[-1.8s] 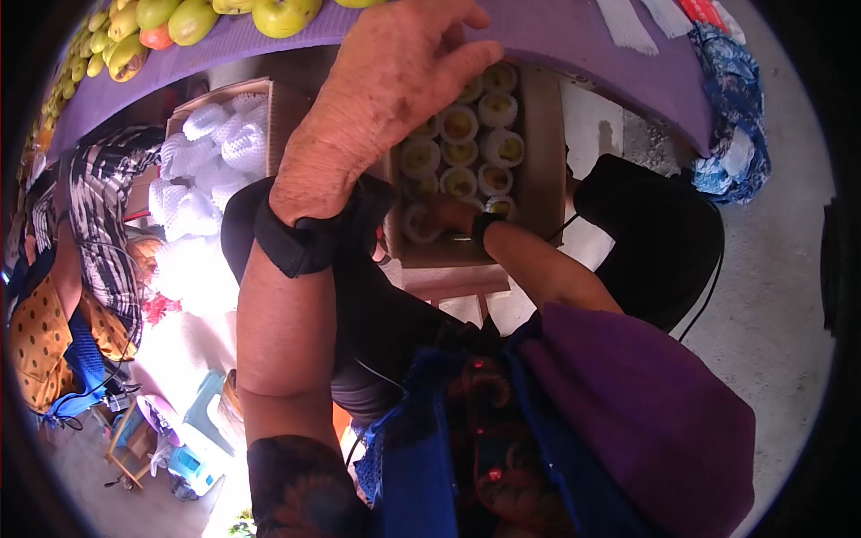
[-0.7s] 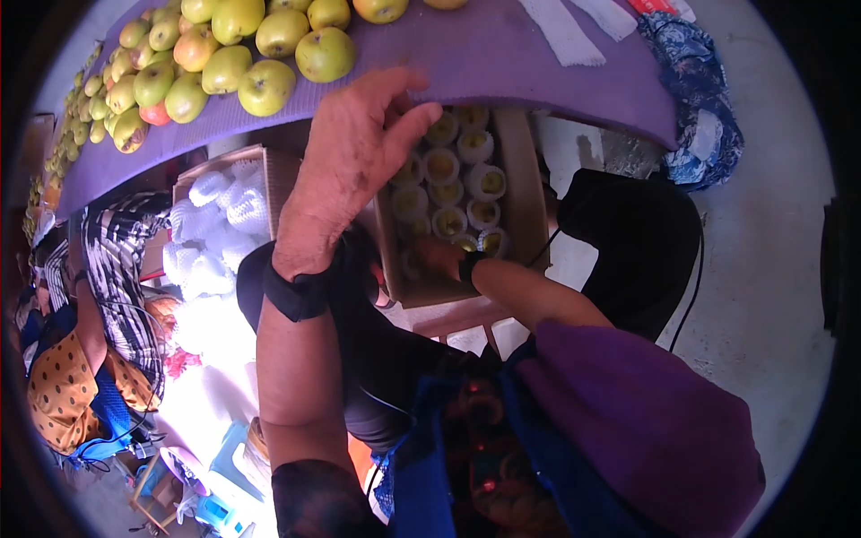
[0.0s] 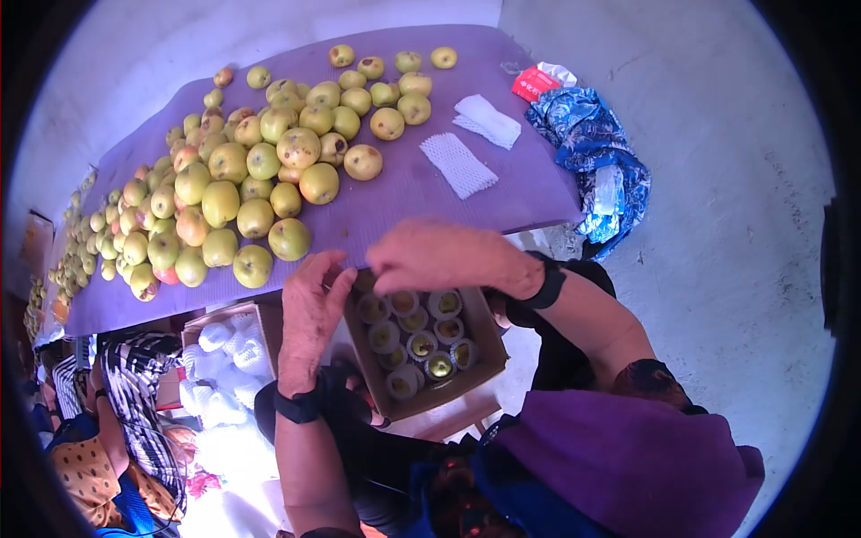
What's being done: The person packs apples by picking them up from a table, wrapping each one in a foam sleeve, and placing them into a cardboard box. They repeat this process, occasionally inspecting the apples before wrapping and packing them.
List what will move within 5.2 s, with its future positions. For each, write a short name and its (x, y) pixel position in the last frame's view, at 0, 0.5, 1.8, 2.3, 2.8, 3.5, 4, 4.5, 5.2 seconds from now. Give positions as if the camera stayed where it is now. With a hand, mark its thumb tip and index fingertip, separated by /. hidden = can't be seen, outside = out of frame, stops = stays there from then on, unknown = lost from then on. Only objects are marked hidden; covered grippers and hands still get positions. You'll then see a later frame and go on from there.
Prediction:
yellow-red apple: (362, 163) (362, 163) (361, 160) (365, 181) (364, 195) (370, 192) (343, 288) (370, 234) (376, 231)
white foam net sleeve: (459, 164) (443, 149) (394, 324) (384, 317) (390, 314) (330, 253) (330, 237) (359, 254) (353, 225)
left hand: (350, 275)/(342, 258) (377, 265)/(371, 250) (370, 308)/(377, 298) (366, 303)/(370, 293) (369, 299)/(379, 292) (303, 263)/(300, 244) (331, 237)/(317, 238) (352, 249)/(342, 242) (356, 246)/(350, 241)
right hand: (389, 292)/(391, 276) (455, 179)/(449, 161) (376, 165)/(365, 132) (376, 191)/(372, 171) (382, 219)/(357, 181) (380, 215)/(366, 174) (376, 319)/(327, 256) (386, 264)/(359, 217) (383, 258)/(374, 206)

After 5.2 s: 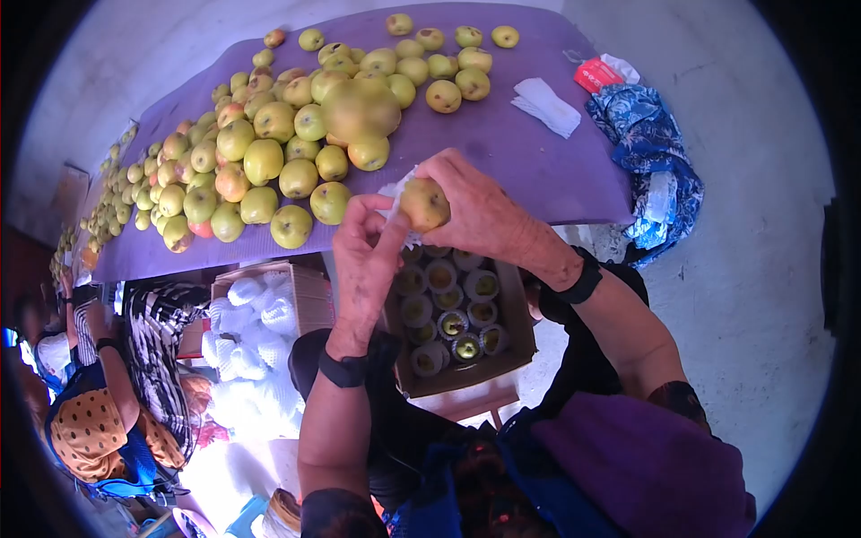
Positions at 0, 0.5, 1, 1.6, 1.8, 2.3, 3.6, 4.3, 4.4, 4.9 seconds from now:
yellow-red apple: (424, 204) (408, 219) (390, 207) (386, 202) (385, 202) (405, 201) (373, 211) (405, 217) (393, 231) (379, 238)
white foam net sleeve: (401, 196) (391, 196) (389, 193) (393, 185) (392, 189) (390, 174) (351, 181) (384, 207) (377, 236) (373, 240)
left hand: (402, 218)/(396, 212) (413, 226)/(395, 200) (383, 211)/(369, 188) (372, 206)/(363, 186) (370, 205)/(358, 184) (401, 216)/(373, 180) (350, 204)/(371, 184) (342, 205)/(380, 175) (335, 218)/(383, 185) (330, 217)/(374, 199)
right hand: (428, 233)/(425, 179) (418, 249)/(400, 195) (419, 224)/(408, 178) (434, 203)/(416, 174) (438, 205)/(414, 178) (414, 231)/(403, 162) (416, 225)/(404, 209) (400, 267)/(402, 185) (398, 278)/(394, 193) (396, 284)/(380, 196)

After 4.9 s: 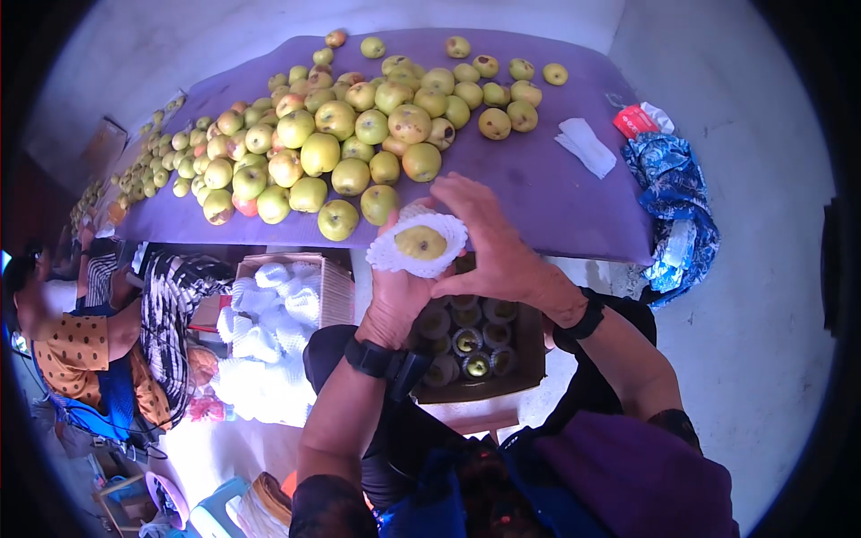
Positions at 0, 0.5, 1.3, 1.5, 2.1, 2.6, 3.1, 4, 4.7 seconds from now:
yellow-red apple: (421, 242) (420, 247) (414, 251) (417, 254) (427, 249) (410, 233) (427, 248) (407, 224) (403, 225)
white foam net sleeve: (416, 243) (415, 244) (405, 248) (410, 250) (416, 247) (411, 233) (433, 251) (401, 225) (405, 234)
left hand: (380, 215)/(423, 207) (367, 225)/(402, 219) (364, 227)/(395, 219) (367, 227)/(401, 220) (388, 226)/(416, 214) (355, 222)/(404, 205) (368, 220)/(414, 210) (357, 216)/(386, 198) (353, 218)/(403, 198)
right hand: (434, 284)/(435, 202) (440, 277)/(441, 262) (419, 282)/(399, 247) (420, 286)/(398, 244) (424, 280)/(410, 223) (438, 264)/(443, 211) (457, 223)/(457, 198) (451, 226)/(447, 209) (446, 256)/(437, 224)

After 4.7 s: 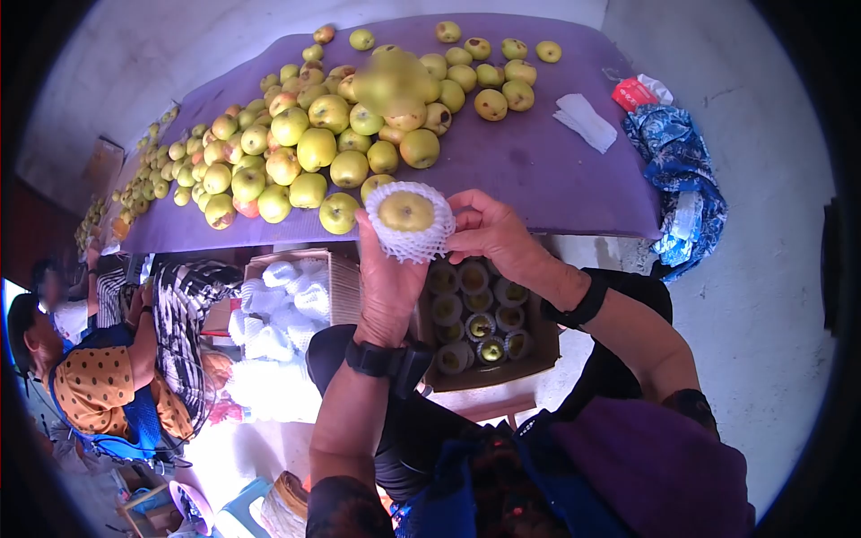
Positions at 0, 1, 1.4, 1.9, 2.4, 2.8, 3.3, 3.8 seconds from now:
yellow-red apple: (406, 213) (446, 244) (448, 255) (474, 339) (462, 330) (453, 327) stops
white foam net sleeve: (409, 222) (440, 251) (438, 262) (474, 343) (462, 332) (451, 329) stops
left hand: (354, 211)/(403, 186) (398, 209)/(446, 206) (360, 204)/(415, 206) (318, 211)/(367, 204) (321, 211)/(363, 210) (337, 214)/(378, 213) (388, 234)/(414, 236) (461, 364)/(459, 363)
right hand: (451, 241)/(441, 210) (454, 269)/(430, 211) (456, 283)/(434, 226) (479, 354)/(466, 324) (455, 337)/(454, 338) (447, 340)/(451, 315) (441, 337)/(457, 311) (440, 336)/(457, 315)

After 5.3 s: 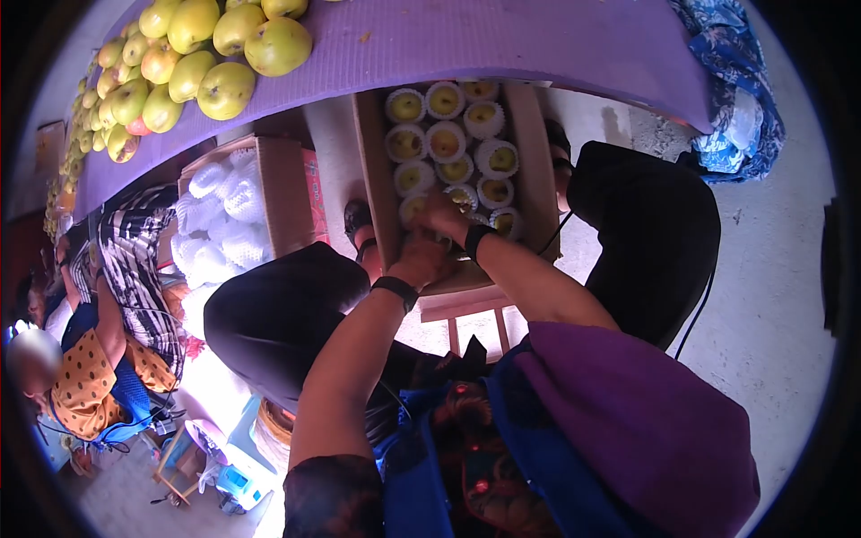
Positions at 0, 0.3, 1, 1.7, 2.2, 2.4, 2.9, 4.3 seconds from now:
green apple: (277, 46) (277, 46) (277, 46) (277, 46) (277, 46) (277, 46) (283, 43) (413, 6)
left hand: (455, 270)/(446, 241) (458, 271)/(450, 238) (459, 259)/(442, 245) (376, 212)/(376, 221) (357, 176)/(360, 185) (264, 71)/(244, 59) (305, 66)/(260, 12) (440, 17)/outside
right hand: (409, 226)/(426, 198) (415, 224)/(428, 196) (415, 226)/(426, 200) (429, 218)/(426, 187) (405, 207)/(397, 161) (417, 169)/(418, 128) (428, 156)/(418, 114) outside

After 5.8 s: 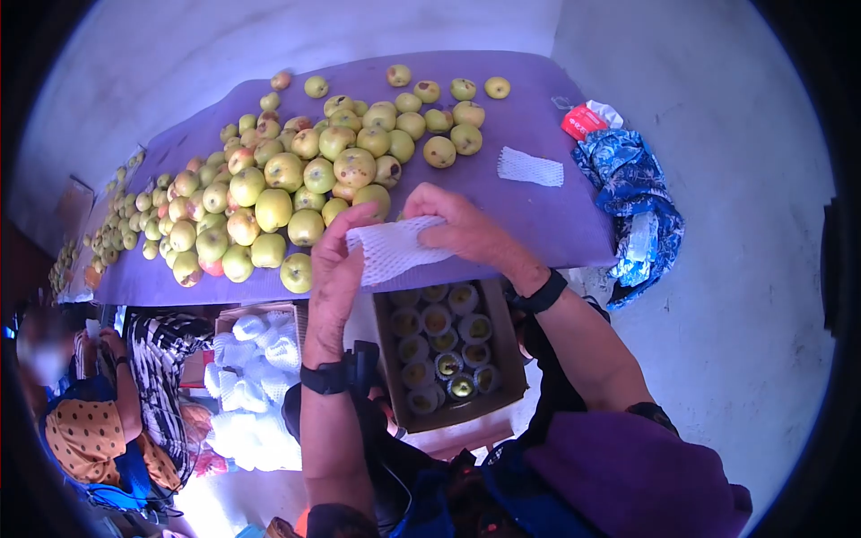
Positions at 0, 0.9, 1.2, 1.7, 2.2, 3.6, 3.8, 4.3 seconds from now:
green apple: hidden (413, 224) (411, 226) (376, 251) (404, 233) (417, 232) (415, 231) (404, 224)
white foam net sleeve: (398, 247) (352, 260) (359, 259) (349, 238) (375, 244) (401, 232) (396, 234) (405, 228)
left hand: (370, 230)/(377, 211) (339, 243)/(329, 238) (350, 243)/(337, 239) (355, 234)/(341, 233) (371, 230)/(363, 231) (414, 240)/(389, 220) (424, 244)/(402, 220) (405, 234)/(386, 208)
right hand: (423, 238)/(409, 216) (408, 243)/(416, 198) (403, 233)/(424, 203) (392, 279)/(373, 217) (413, 259)/(404, 211) (418, 259)/(417, 198) (416, 260)/(413, 194) (427, 244)/(418, 206)

